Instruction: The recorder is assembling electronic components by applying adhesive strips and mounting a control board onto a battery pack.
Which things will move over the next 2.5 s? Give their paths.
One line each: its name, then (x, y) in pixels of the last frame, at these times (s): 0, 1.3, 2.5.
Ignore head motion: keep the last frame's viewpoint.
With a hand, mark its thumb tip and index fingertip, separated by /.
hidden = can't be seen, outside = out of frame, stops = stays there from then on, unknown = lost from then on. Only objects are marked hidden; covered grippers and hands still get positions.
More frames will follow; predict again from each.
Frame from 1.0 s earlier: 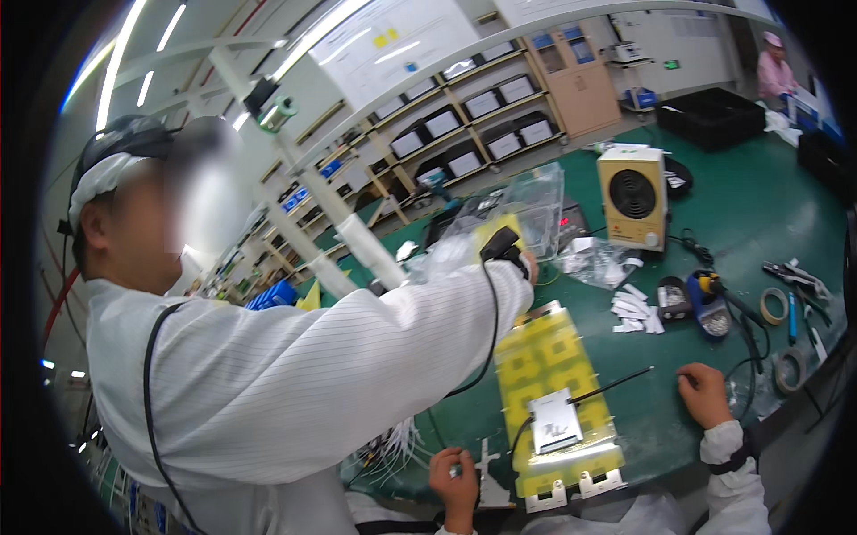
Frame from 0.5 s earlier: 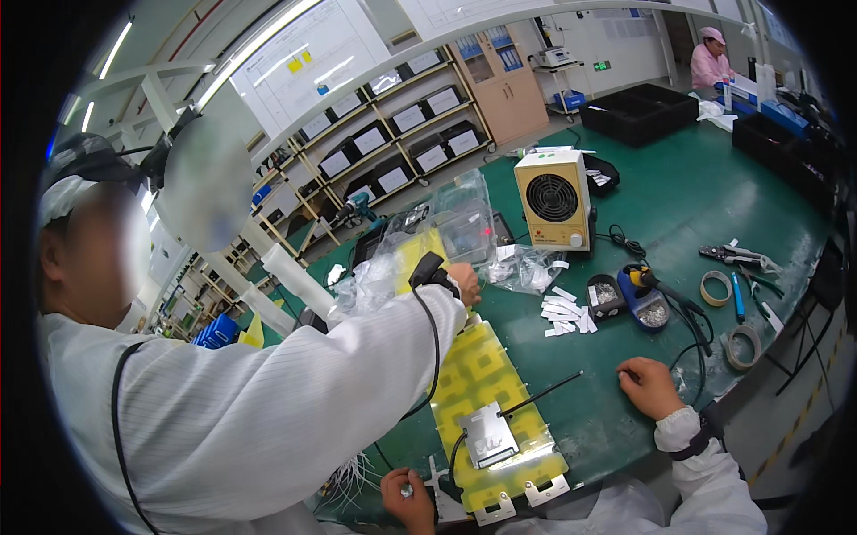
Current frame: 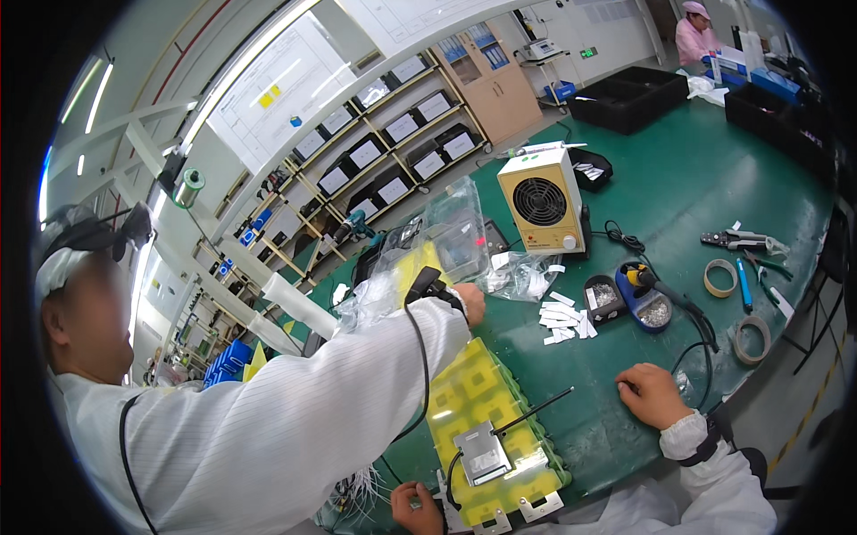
thin black cable with metal connector: (390, 469) (366, 432) (370, 353)
left hand: (417, 489)/(415, 491) (408, 470)/(407, 475) (384, 412)/(385, 415)
right hand: (621, 388)/(619, 384) (633, 365)/(632, 365) (649, 337)/(648, 340)

